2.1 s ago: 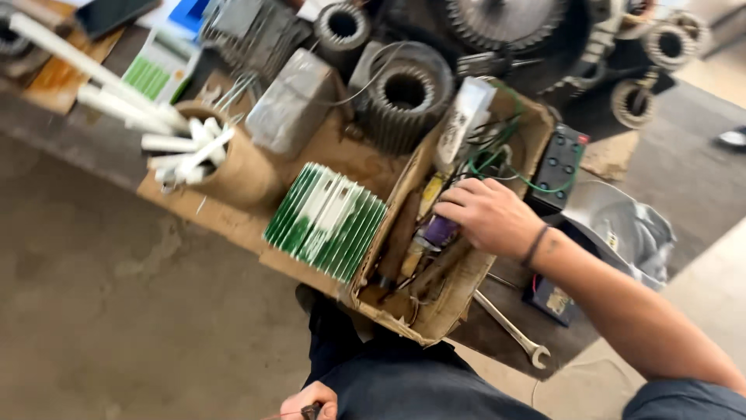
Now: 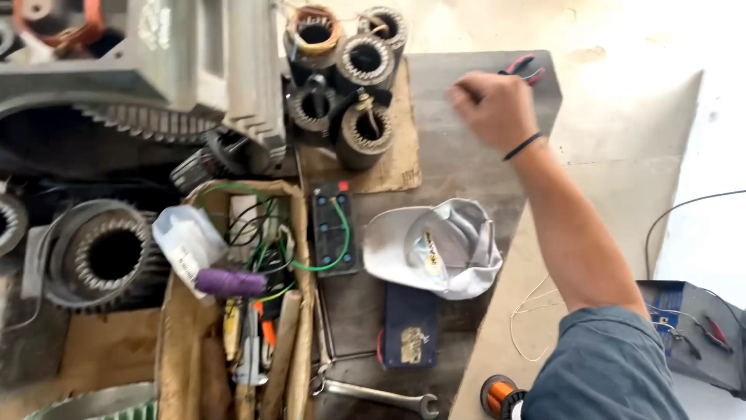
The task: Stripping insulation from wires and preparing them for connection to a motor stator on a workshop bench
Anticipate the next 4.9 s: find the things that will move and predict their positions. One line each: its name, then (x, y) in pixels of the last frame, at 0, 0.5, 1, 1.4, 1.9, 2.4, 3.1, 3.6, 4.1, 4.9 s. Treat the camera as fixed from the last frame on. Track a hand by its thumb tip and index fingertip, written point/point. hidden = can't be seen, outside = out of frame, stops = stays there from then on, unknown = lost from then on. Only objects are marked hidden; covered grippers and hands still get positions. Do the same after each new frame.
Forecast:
large red and black combination pliers: (523, 70) (464, 215) (392, 392) outside outside outside outside outside outside outside

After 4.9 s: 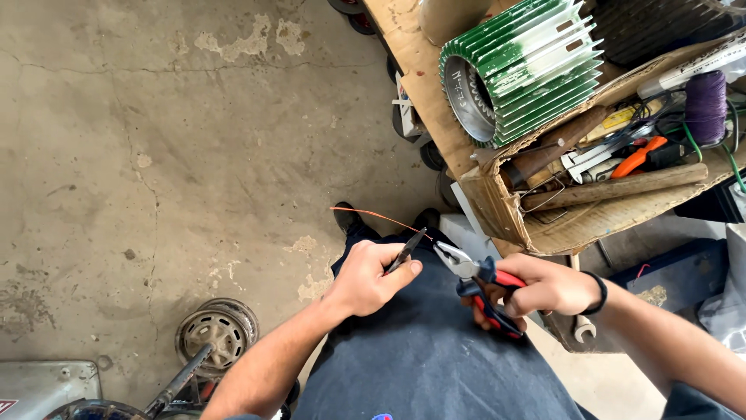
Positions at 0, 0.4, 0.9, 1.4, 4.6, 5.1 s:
large red and black combination pliers: (480, 282) (479, 294) (480, 300) (479, 265) hidden hidden
small red-handled needle-nose pliers: (403, 253) (405, 266) (404, 273) (405, 259) hidden hidden
short copper wire: (380, 216) (382, 229) (380, 238) (384, 222) hidden hidden
left hand: (414, 263)/(392, 281) (424, 275)/(392, 282) (424, 279)/(388, 282) (412, 273)/(385, 288) unknown
right hand: (507, 317)/(477, 318) (513, 325)/(473, 323) (514, 330)/(471, 330) (495, 291)/(489, 276) unknown

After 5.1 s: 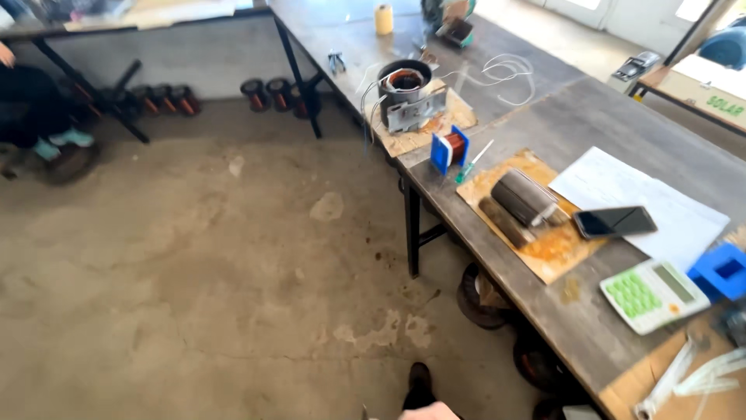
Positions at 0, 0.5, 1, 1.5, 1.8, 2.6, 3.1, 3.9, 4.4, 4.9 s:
small red-handled needle-nose pliers: hidden (301, 261) (291, 131) (335, 73) (343, 64) (343, 41) stops
short copper wire: hidden hidden (298, 127) (347, 99) (357, 94) (340, 65) (347, 66) (348, 72) (345, 63) (344, 62)
long white string: (495, 79) (495, 79) (495, 79) (495, 79) (495, 79) (495, 79) (495, 79) (495, 79) (456, 108) (449, 94)

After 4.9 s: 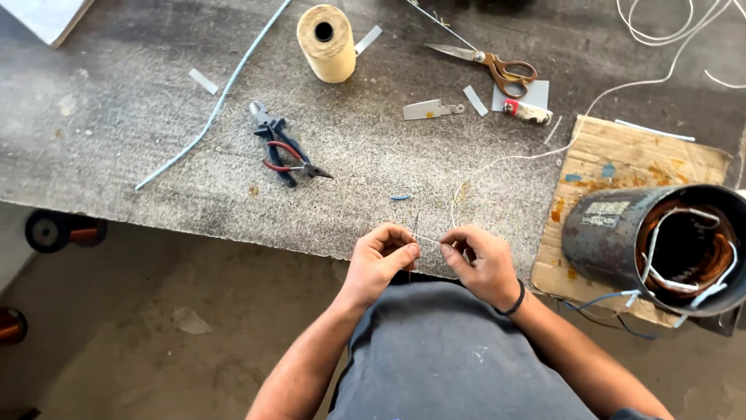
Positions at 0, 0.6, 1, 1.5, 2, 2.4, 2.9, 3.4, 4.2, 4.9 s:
long white string: (589, 111) (591, 107) (591, 104) (587, 108) (579, 110) (579, 109) (574, 113) (576, 110) (574, 115) (570, 117)
right hand: (443, 248)/(443, 243) (430, 244)/(427, 240) (430, 244)/(429, 239) (430, 245)/(424, 239) (430, 249)/(425, 243) (429, 253)/(428, 245) (430, 251)/(427, 246) (431, 247)/(430, 243) (429, 243)/(429, 234) (433, 243)/(431, 237)

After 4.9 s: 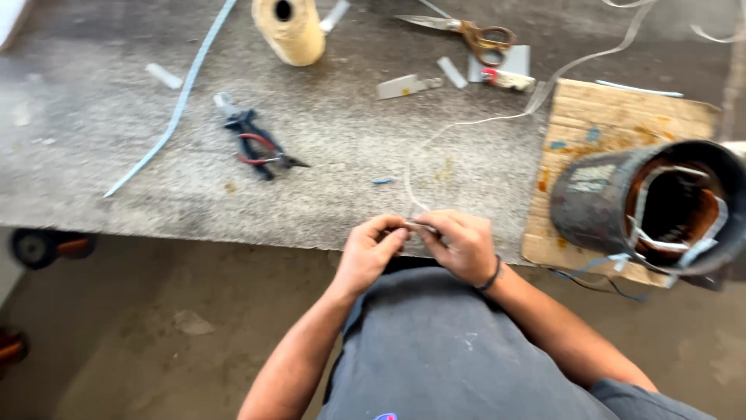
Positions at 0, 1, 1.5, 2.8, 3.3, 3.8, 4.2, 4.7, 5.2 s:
short copper wire: (409, 226) (406, 226) (406, 224) (405, 227) (411, 230) (410, 230) (411, 233) (417, 241) (413, 232)
left hand: (404, 233)/(409, 227) (406, 234)/(406, 231) (406, 230)/(409, 231) (404, 231)/(405, 229) (410, 232)/(406, 232) (412, 235)/(408, 235) (414, 241)/(410, 240) (416, 247)/(413, 248) (414, 238)/(413, 235)
right hand: (418, 226)/(415, 220) (414, 234)/(414, 221) (408, 238)/(413, 228) (411, 226)/(414, 222) (417, 228)/(415, 225) (417, 225)/(417, 225) (416, 233)/(416, 229) (420, 238)/(419, 236) (420, 227)/(420, 232)

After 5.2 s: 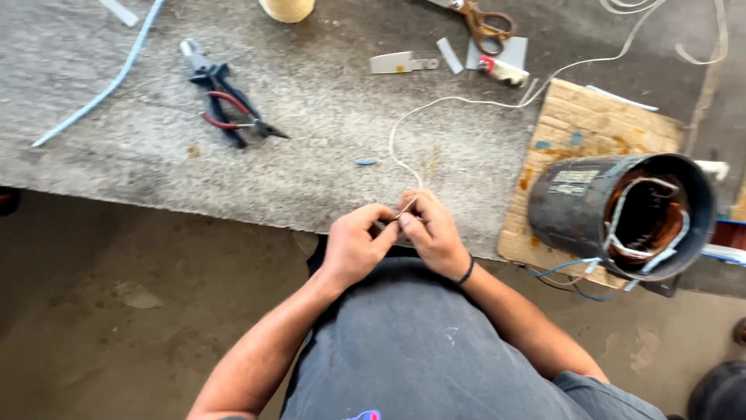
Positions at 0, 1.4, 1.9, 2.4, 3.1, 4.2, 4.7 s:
long white string: (549, 79) (549, 87) (551, 87) (553, 88) (564, 79) stops
left hand: (397, 225)/(397, 221) (396, 226)/(397, 225) (393, 216)/(393, 217) (381, 210)/(382, 210) (400, 230)/(399, 214) stops

